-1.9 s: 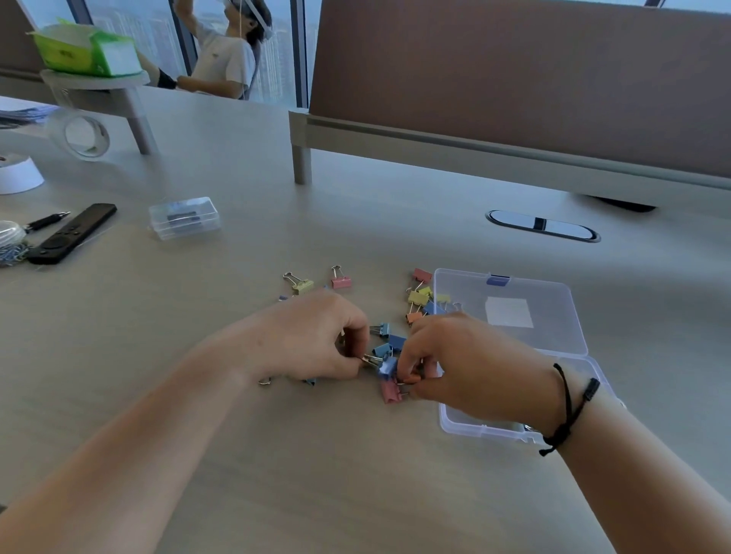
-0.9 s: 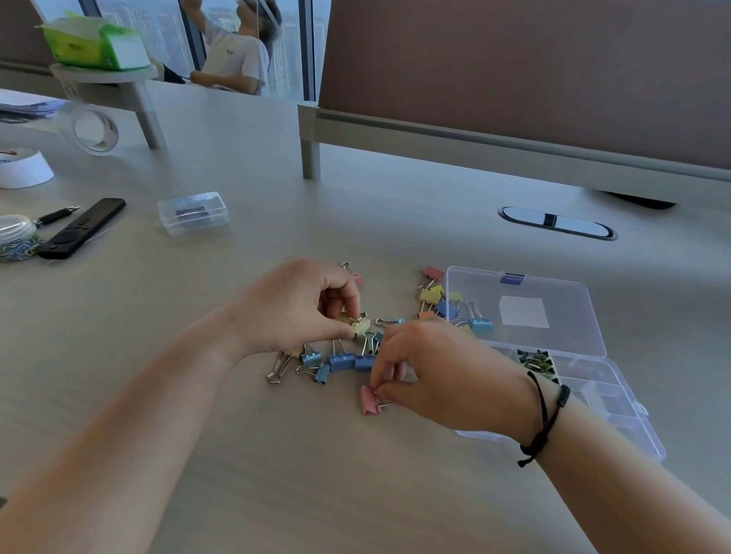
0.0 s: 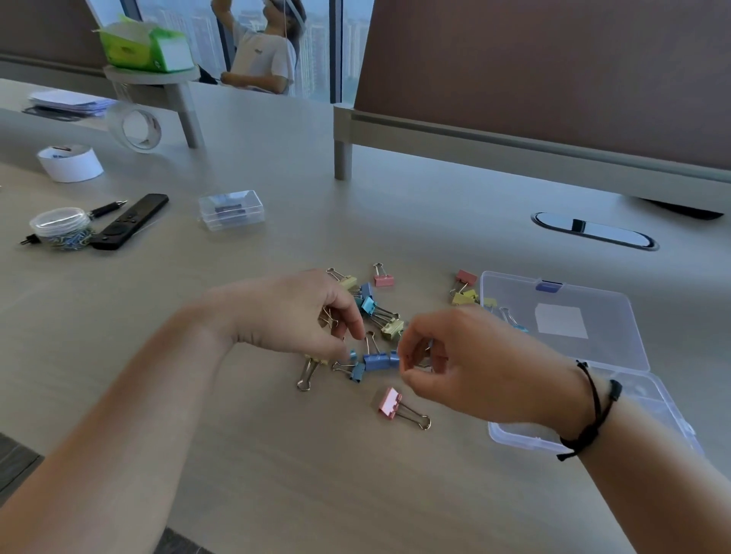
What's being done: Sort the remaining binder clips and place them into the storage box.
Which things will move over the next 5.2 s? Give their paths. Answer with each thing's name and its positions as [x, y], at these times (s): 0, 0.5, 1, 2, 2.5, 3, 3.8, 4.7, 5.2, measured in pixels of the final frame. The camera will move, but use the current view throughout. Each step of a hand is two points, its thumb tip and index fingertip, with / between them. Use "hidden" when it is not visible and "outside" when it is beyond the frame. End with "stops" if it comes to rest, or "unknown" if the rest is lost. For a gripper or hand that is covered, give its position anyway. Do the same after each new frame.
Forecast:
large blue binder clip: [426, 354] [426, 354] [426, 354] [426, 354] [426, 354] [403, 354] [397, 371] stops
small light blue binder clip: hidden hidden hidden hidden hidden hidden [418, 333] [597, 369] [631, 390]
left hand: [350, 352]/[366, 342] [350, 366]/[366, 353] [342, 353]/[361, 340] [400, 276]/[414, 300] [397, 296]/[382, 297] [393, 360]/[396, 349] [417, 345]/[407, 326] [548, 371]/[533, 369] [521, 392]/[510, 385]
right hand: [400, 368]/[397, 366] [363, 357]/[351, 353] [363, 369]/[360, 359] [385, 319]/[393, 313] [440, 327]/[424, 316] [428, 342]/[414, 316] [423, 334]/[418, 327] [593, 376]/[591, 362] [625, 393]/[621, 380]

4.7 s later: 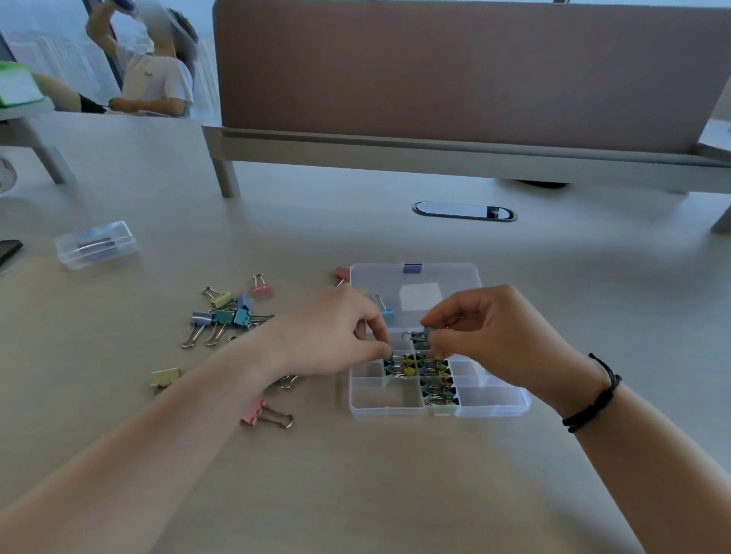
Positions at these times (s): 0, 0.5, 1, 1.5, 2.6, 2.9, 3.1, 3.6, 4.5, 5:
clear compartment storage box: [425, 339] [425, 339] [425, 339] [425, 339] [425, 339] [399, 365] stops
small light blue binder clip: [427, 335] [449, 347] [436, 371] [442, 376] hidden hidden hidden [441, 384] stops
small orange binder clip: hidden hidden hidden hidden [404, 341] [411, 347] [407, 338] [430, 329] [440, 385] [430, 389]
small teal binder clip: hidden hidden hidden hidden [385, 309] [392, 317] [386, 309] [389, 331] hidden hidden
left hand: [395, 345]/[386, 346] [371, 370]/[363, 365] [435, 352]/[427, 359] [436, 369]/[425, 371] [435, 311]/[426, 321] [442, 319]/[433, 328] [430, 312]/[429, 322] [423, 330]/[441, 316] [439, 378]/[435, 378] [427, 387]/[426, 385]
right hand: [430, 341]/[425, 330] [449, 351]/[445, 340] [439, 374]/[441, 365] [444, 377]/[436, 368] [434, 386]/[426, 372] [426, 392]/[424, 373] [425, 379]/[425, 375] [430, 346]/[429, 329] [438, 391]/[445, 391] [420, 392]/[446, 392]

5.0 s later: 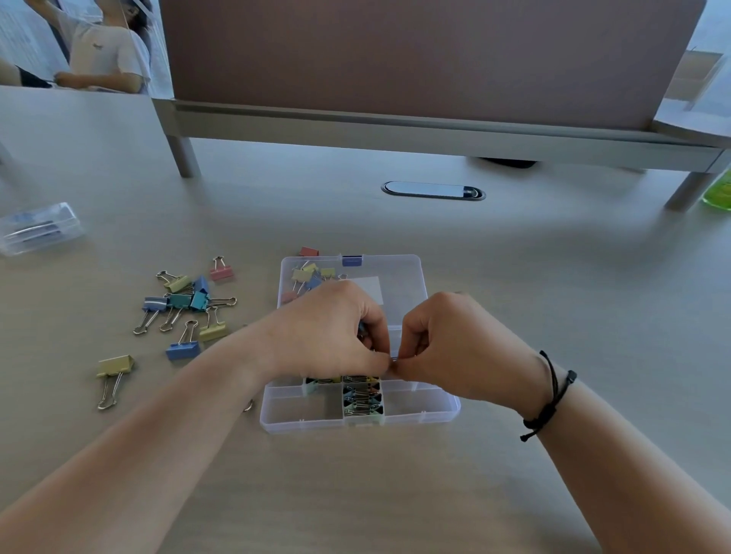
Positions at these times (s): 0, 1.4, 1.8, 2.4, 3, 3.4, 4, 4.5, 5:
small yellow binder clip: hidden [369, 318] [384, 322] [391, 338] [398, 355] [397, 363] [402, 364] [402, 368] [406, 368]
left hand: [390, 363]/[388, 360] [378, 301]/[387, 295] [385, 304]/[396, 307] [396, 308]/[395, 307] [397, 359]/[389, 349] [398, 367]/[385, 358] [401, 368]/[387, 363] [397, 365]/[387, 358] [379, 318]/[393, 295]
right hand: [382, 368]/[409, 366] [389, 316]/[388, 301] [400, 305]/[401, 283] [396, 301]/[402, 285] [407, 356]/[406, 354] [401, 358]/[399, 359] [408, 364]/[404, 364] [403, 363]/[395, 369] [399, 304]/[394, 296]

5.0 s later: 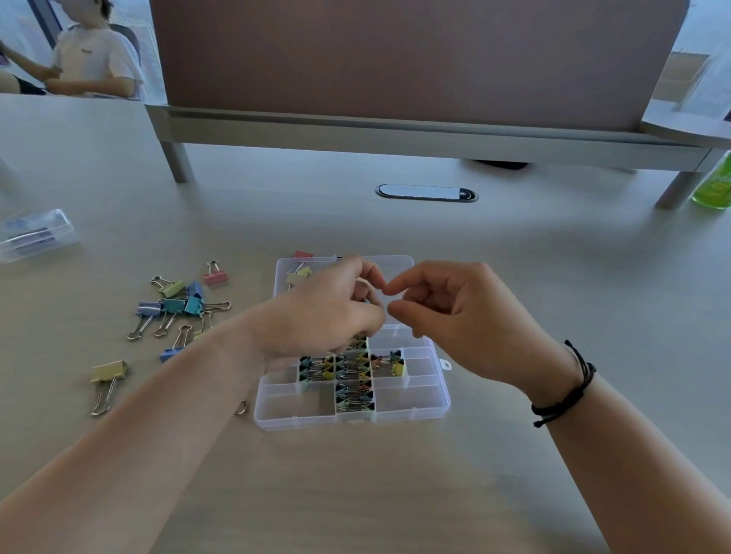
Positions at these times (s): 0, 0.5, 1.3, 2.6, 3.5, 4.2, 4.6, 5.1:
small teal binder clip: hidden [394, 297] [396, 356] [388, 363] [386, 364] [379, 371] stops
left hand: [371, 320]/[385, 297] [386, 298]/[406, 278] [390, 358]/[396, 349] [384, 354]/[393, 363] [394, 362]/[393, 347] [398, 257]/[402, 257] [399, 237]/[408, 223] [393, 331]/[413, 298]
right hand: [390, 306]/[385, 298] [391, 306]/[402, 288] [402, 368]/[400, 362] [398, 376]/[387, 380] [394, 370]/[377, 386] [383, 316]/[383, 305] [359, 347]/[370, 338] [395, 342]/[409, 339]

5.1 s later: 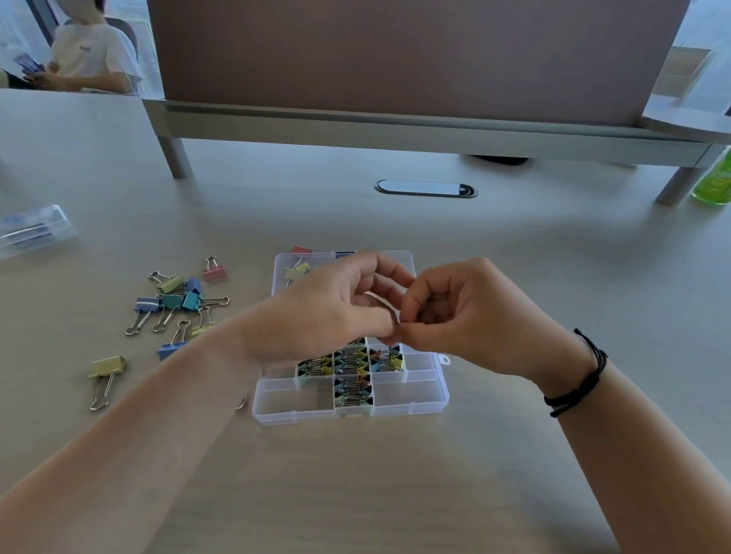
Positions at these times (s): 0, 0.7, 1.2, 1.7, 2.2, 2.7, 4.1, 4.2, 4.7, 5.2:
turquoise binder clip: hidden hidden hidden hidden hidden hidden [328, 295] [325, 297] [318, 316] [322, 321]
small yellow binder clip: hidden hidden hidden hidden hidden hidden [319, 308] [319, 308] [306, 326] [296, 336]
small yellow binder clip: hidden hidden hidden hidden hidden hidden [302, 303] [298, 307] [284, 316] [270, 326]
left hand: [391, 326]/[412, 293] [385, 345]/[402, 309] [384, 351]/[400, 319] [387, 352]/[397, 337] [385, 357]/[396, 354] [382, 341]/[388, 336] [308, 304]/[318, 284] [311, 312]/[313, 291] [312, 324]/[301, 319] [286, 337]/[294, 318]
right hand: [393, 336]/[407, 334] [399, 353]/[392, 350] [396, 367]/[389, 366] [397, 361]/[381, 367] [399, 361]/[375, 371] [408, 357]/[402, 364] [338, 291]/[318, 291] [335, 292]/[315, 292] [310, 322]/[311, 311] [299, 333]/[302, 306]

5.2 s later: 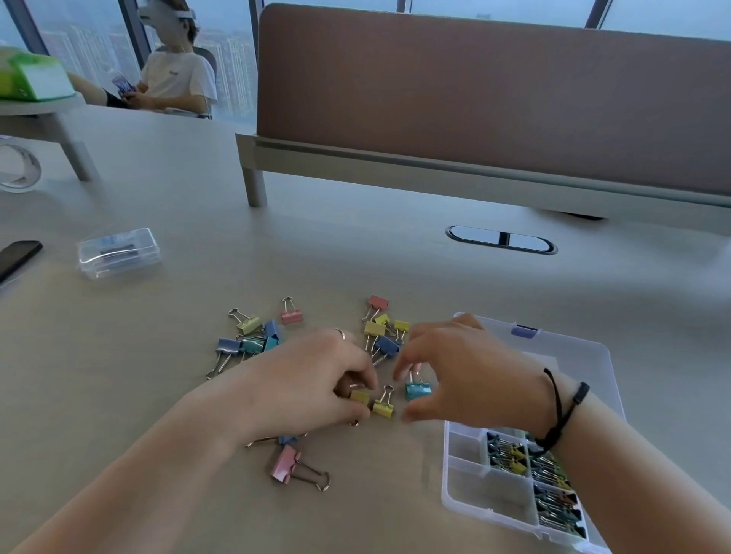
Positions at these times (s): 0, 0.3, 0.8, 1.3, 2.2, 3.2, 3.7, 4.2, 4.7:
small yellow binder clip: [383, 408] [381, 403] hidden hidden hidden [440, 353] [433, 364] hidden hidden
small yellow binder clip: [360, 396] [362, 399] [362, 399] [362, 399] [362, 399] [368, 404] [371, 407] hidden hidden
left hand: [373, 409]/[379, 385] [363, 404]/[359, 367] [379, 361]/[359, 362] [357, 362]/[355, 368] [341, 343]/[358, 327] [386, 403]/[384, 407] [384, 429]/[365, 394] [327, 323]/[332, 327] [303, 310]/[324, 323]
right hand: [388, 406]/[386, 370] [368, 393]/[366, 391] [378, 346]/[382, 345] [362, 275]/[374, 284] [371, 290]/[371, 304] [401, 320]/[404, 334] [392, 327]/[402, 343] [355, 346]/[361, 356] [271, 399]/[288, 384]

